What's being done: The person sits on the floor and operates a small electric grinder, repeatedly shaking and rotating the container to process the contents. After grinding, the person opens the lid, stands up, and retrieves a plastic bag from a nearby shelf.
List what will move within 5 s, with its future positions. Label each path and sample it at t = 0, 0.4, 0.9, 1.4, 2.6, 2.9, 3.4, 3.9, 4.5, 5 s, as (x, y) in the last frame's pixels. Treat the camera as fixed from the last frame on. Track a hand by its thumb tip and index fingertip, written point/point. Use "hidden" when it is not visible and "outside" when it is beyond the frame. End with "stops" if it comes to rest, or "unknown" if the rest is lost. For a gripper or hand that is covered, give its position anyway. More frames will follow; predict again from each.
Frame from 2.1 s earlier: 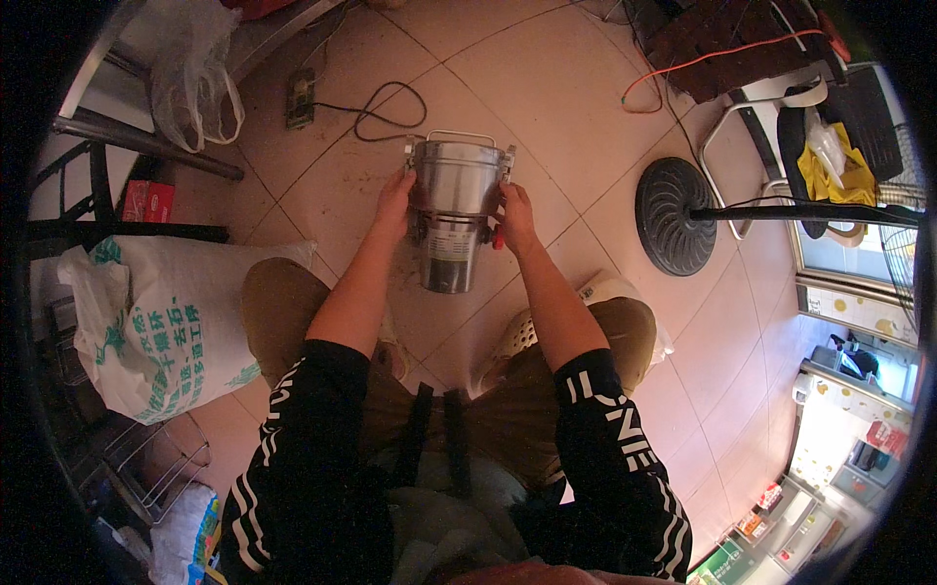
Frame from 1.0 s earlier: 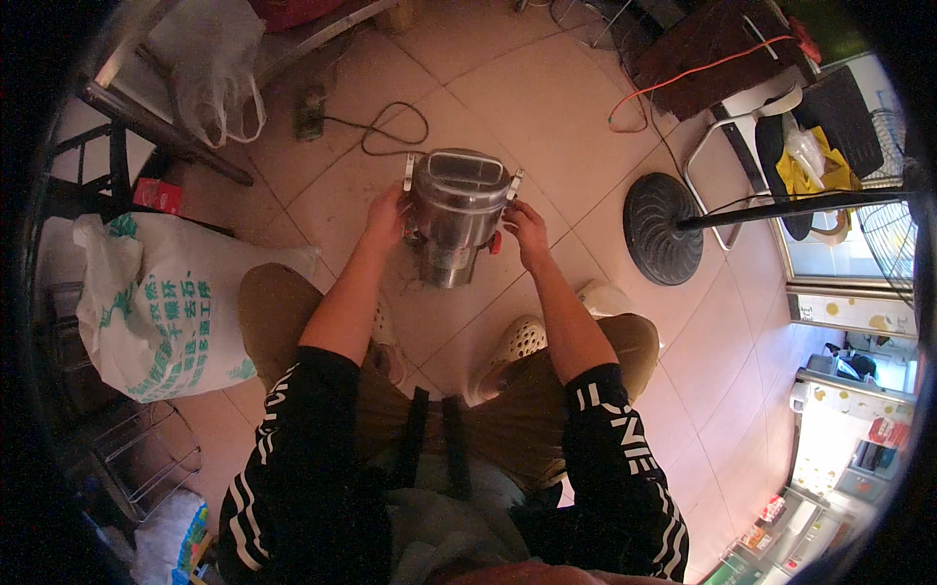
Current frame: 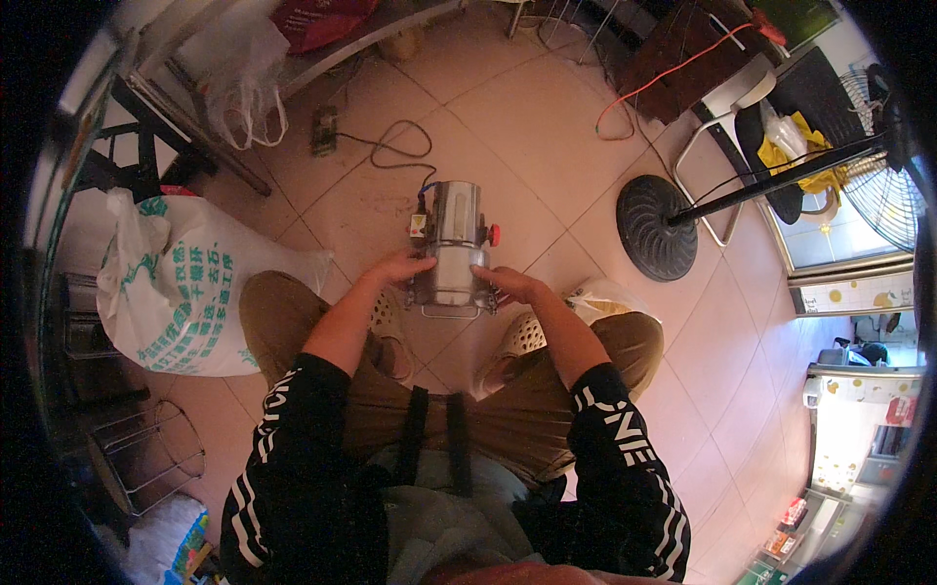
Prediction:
stainless steel electric grinder: (454, 247) (452, 249) (452, 248) (455, 250) (457, 221) (457, 221) (457, 220) (458, 216) (461, 234) (454, 247)
left hand: (437, 261)/(420, 252) (439, 266)/(420, 255) (439, 268)/(421, 255) (430, 242)/(417, 248) (418, 196)/(419, 189) (420, 191)/(423, 191) (423, 187)/(425, 189) (417, 199)/(421, 188) (401, 220)/(410, 220) (436, 254)/(418, 263)
right hand: (475, 266)/(479, 283) (472, 273)/(477, 285) (472, 275)/(479, 287) (493, 250)/(496, 274) (505, 196)/(495, 197) (501, 197)/(495, 200) (499, 196)/(494, 199) (500, 200)/(497, 197) (517, 225)/(502, 233) (476, 267)/(474, 281)

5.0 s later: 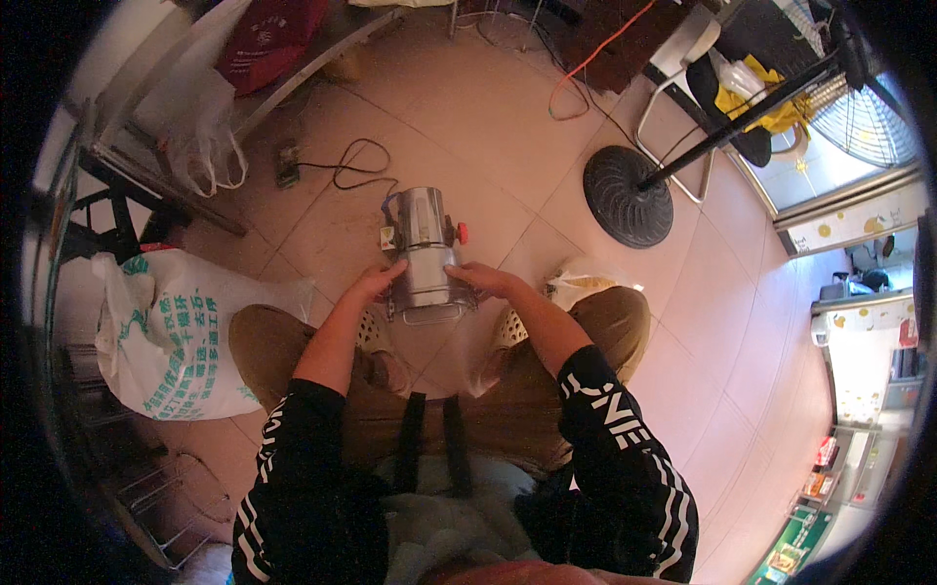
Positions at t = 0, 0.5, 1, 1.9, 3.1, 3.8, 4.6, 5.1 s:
stainless steel electric grinder: (425, 253) (423, 255) (424, 255) (422, 227) (423, 225) (424, 224) (420, 239) (422, 253)
left hand: (408, 263)/(395, 274) (407, 269)/(397, 273) (407, 272)/(395, 274) (364, 219)/(378, 223) (381, 204)/(385, 202) (379, 203)/(386, 201) (366, 230)/(376, 234) (404, 266)/(390, 273)
right hand: (449, 268)/(451, 282) (444, 276)/(461, 268) (445, 278)/(454, 283) (478, 196)/(465, 223) (457, 188)/(460, 196) (461, 190)/(458, 193) (473, 214)/(460, 231) (444, 269)/(453, 288)

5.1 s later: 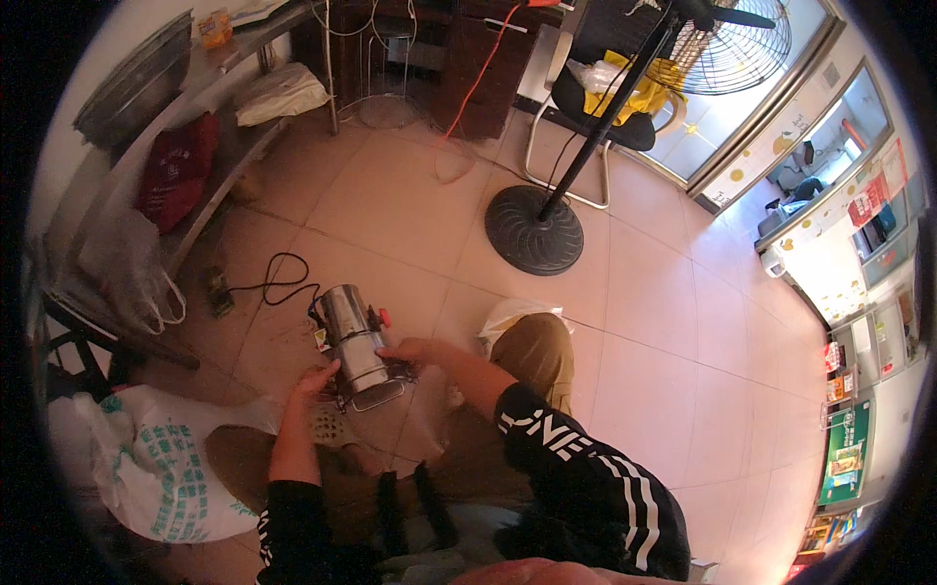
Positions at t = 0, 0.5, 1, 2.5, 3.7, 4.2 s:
stainless steel electric grinder: (356, 344) (356, 342) (359, 343) (348, 317) (347, 311) (362, 349)
left hand: (342, 359)/(333, 370) (349, 361)/(337, 371) (349, 363)/(338, 374) (306, 304)/(312, 303) (296, 321)/(305, 319) (325, 342)/(329, 351)
right hand: (379, 352)/(395, 367) (383, 357)/(399, 373) (384, 357)/(403, 370) (372, 277)/(375, 281) (390, 295)/(382, 295) (388, 319)/(390, 340)

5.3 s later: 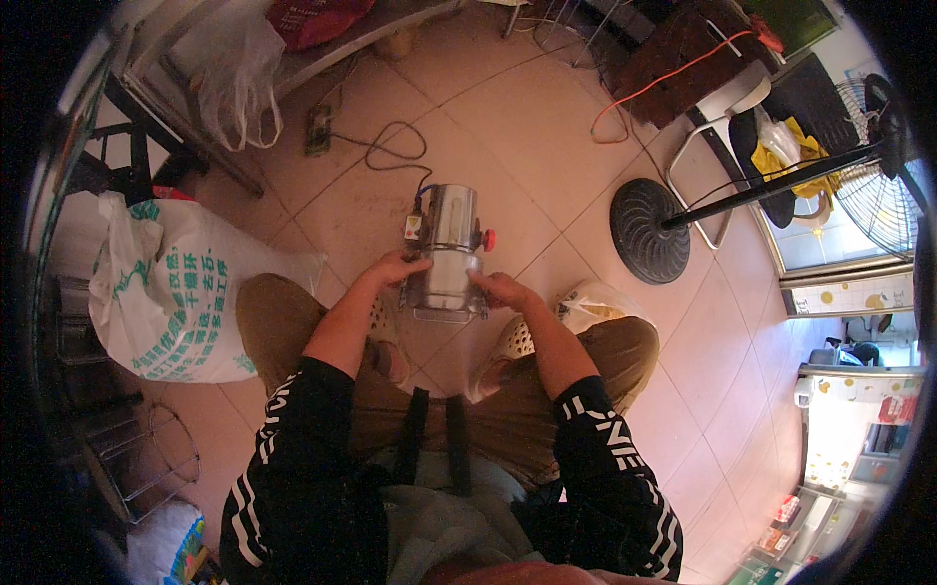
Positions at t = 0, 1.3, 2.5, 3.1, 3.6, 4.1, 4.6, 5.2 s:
stainless steel electric grinder: (448, 252) (451, 220) (453, 216) (456, 248) (448, 253) (449, 253) (452, 257) (452, 214)
left hand: (430, 263)/(414, 262) (414, 188)/(419, 188) (401, 190)/(413, 193) (403, 223)/(410, 230) (427, 264)/(415, 267) (430, 264)/(417, 266) (411, 227)/(414, 241) (405, 192)/(412, 193)
right hand: (471, 274)/(475, 292) (502, 193)/(495, 196) (500, 206)/(500, 199) (513, 236)/(497, 245) (473, 274)/(474, 289) (471, 275)/(474, 288) (506, 238)/(498, 263) (508, 193)/(495, 201)

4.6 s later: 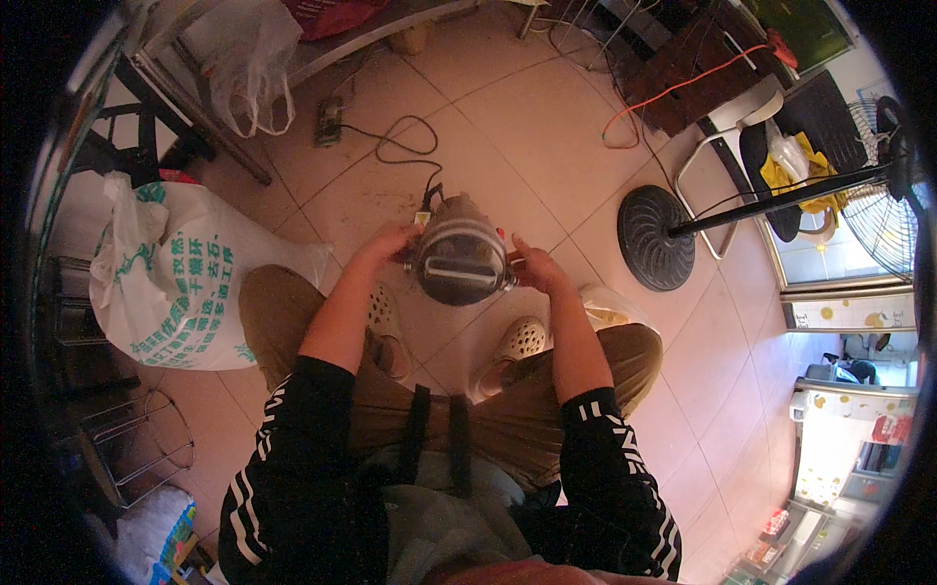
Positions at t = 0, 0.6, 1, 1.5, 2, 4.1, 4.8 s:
stainless steel electric grinder: (460, 254) (462, 211) (461, 216) (460, 219) (460, 219) (458, 251) (462, 250)
left hand: (420, 222)/(422, 237) (416, 187)/(422, 188) (427, 182)/(427, 180) (429, 182)/(429, 183) (425, 184)/(431, 184) (436, 257)/(417, 262) (415, 214)/(420, 228)
right hand: (515, 238)/(505, 262) (519, 193)/(505, 201) (505, 191)/(505, 199) (503, 190)/(502, 198) (503, 194)/(504, 198) (479, 277)/(484, 292) (522, 224)/(505, 252)

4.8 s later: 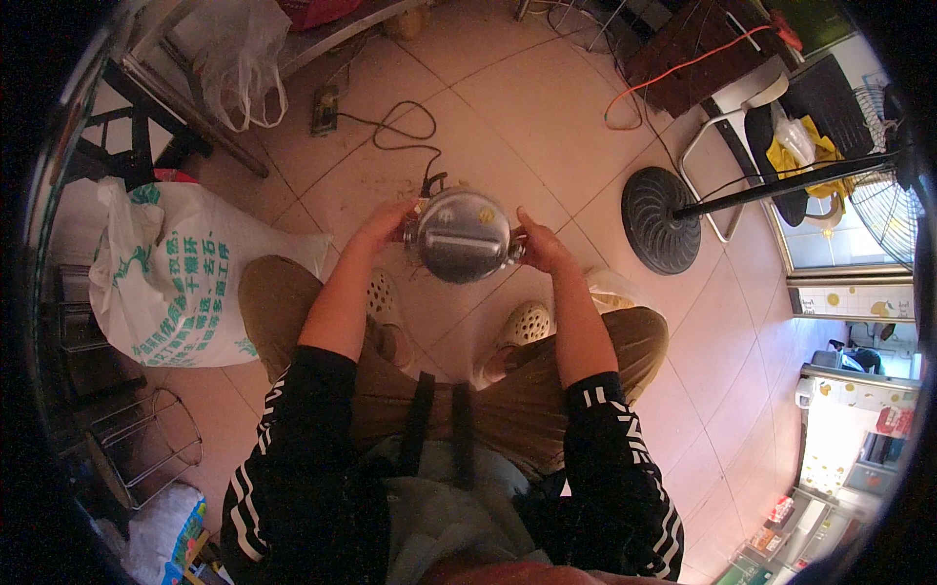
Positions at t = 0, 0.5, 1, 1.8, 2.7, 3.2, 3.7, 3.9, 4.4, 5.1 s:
stainless steel electric grinder: (463, 235) (462, 195) (461, 203) (461, 204) (467, 224) (456, 234) (456, 235) (457, 235) (456, 237) (464, 195)
left hand: (414, 200)/(419, 214) (406, 173)/(420, 176) (411, 162)/(421, 173) (410, 167)/(419, 179) (405, 194)/(418, 212) (422, 224)/(418, 243) (440, 239)/(417, 260) (440, 239)/(416, 260) (431, 223)/(418, 247) (408, 173)/(420, 176)
right hand: (524, 207)/(507, 236) (524, 187)/(507, 192) (505, 195)/(500, 183) (502, 194)/(497, 184) (524, 213)/(507, 224) (487, 253)/(489, 272) (480, 263)/(486, 276) (478, 265)/(486, 278) (501, 243)/(498, 268) (524, 184)/(506, 193)

